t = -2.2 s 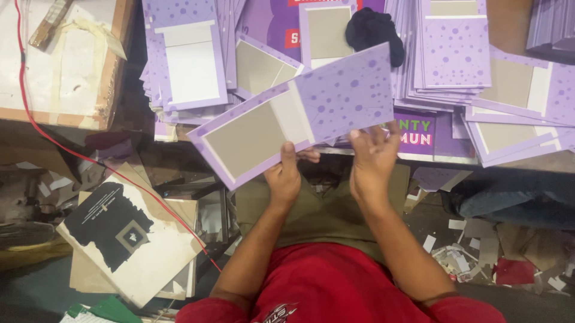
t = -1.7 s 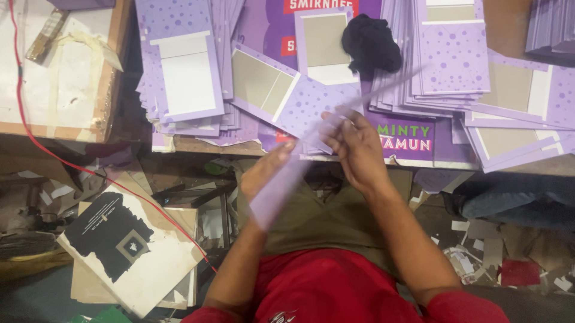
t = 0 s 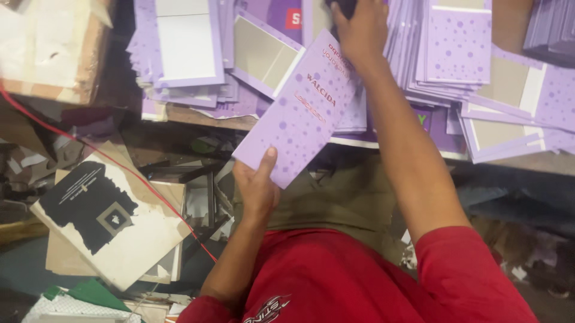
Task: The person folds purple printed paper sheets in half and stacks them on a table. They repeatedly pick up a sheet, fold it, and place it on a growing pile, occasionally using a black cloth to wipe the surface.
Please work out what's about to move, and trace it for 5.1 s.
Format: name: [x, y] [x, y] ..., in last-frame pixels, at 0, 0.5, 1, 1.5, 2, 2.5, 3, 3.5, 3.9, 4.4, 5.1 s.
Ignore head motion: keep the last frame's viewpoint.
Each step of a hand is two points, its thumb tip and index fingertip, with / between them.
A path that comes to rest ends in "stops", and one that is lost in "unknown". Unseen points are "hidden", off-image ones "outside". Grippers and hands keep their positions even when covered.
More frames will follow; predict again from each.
purple dotted paper sheet: [296, 109] outside outside stops
purple dotted paper sheet: [277, 70] [277, 70] [308, 64] [336, 87] [326, 107] [339, 117] [367, 98] [316, 97] [313, 102] [299, 120] [321, 117]
black cloth: [345, 9] outside outside [442, 85] [340, 101] [373, 48] [415, 43] [331, 93] [357, 17] outside outside
left hand: [270, 150]/[263, 134] [189, 40]/outside [271, 88]/[280, 68] [341, 135]/[335, 91] [309, 85]/[284, 85] [298, 108]/[277, 115] [307, 126]/[294, 114] [304, 134]/[300, 123] [304, 140]/[300, 127] [284, 160]/[285, 145] [332, 96]/[317, 78]
right hand: outside outside outside [408, 85]/[464, 68] [316, 108]/[334, 84] [332, 77]/[348, 50] [379, 45]/[399, 33] [307, 82]/[316, 68] [327, 27]/[336, 21] outside [358, 104]/[368, 83]

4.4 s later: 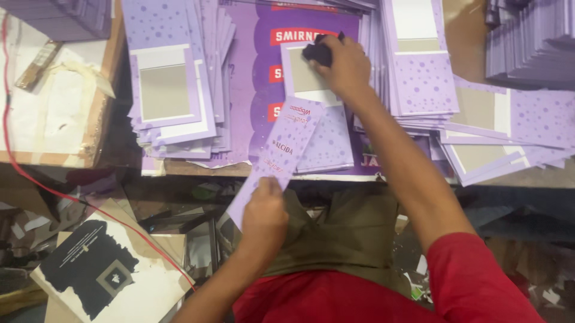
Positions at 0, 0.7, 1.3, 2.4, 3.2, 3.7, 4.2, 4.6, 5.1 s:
purple dotted paper sheet: [279, 160] [298, 158] [299, 161] [313, 161] [315, 153] [313, 126] [151, 39] [169, 48] [169, 48]
black cloth: [323, 51] [306, 60] [306, 60] [306, 60] [306, 60] [306, 60] [304, 50] [323, 55] [321, 90]
left hand: [273, 197]/[273, 184] [307, 138]/[293, 125] [311, 131]/[301, 110] [299, 143]/[284, 136] [289, 150]/[284, 148] [278, 138]/[263, 133] [135, 48]/[107, 43] [257, 100]/[229, 62] [323, 126]/[334, 100]
right hand: [307, 64]/[317, 36] [331, 141]/[337, 123] [331, 137]/[326, 117] [330, 153]/[337, 125] [336, 147]/[336, 132] [362, 92]/[331, 82] [297, 82]/[308, 45] [323, 84]/[332, 64] [318, 173]/[343, 139]

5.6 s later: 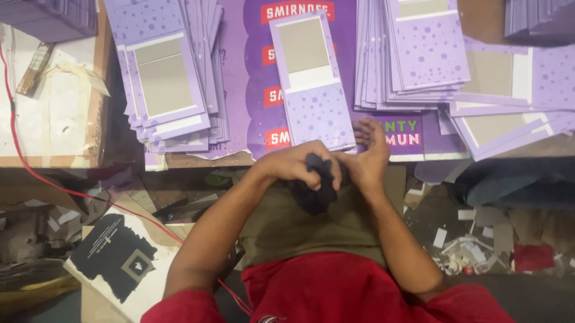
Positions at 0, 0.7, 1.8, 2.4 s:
black cloth: [314, 184] [292, 127] [279, 117] [278, 123]
purple dotted paper sheet: [311, 83] [302, 77] [296, 73] [292, 70]
left hand: [319, 182]/[337, 176] [309, 125]/[287, 111] [303, 112]/[273, 96] [305, 113]/[275, 94]
right hand: [334, 146]/[358, 122] [336, 138]/[345, 117] [338, 109]/[340, 118] [316, 86]/[339, 86]

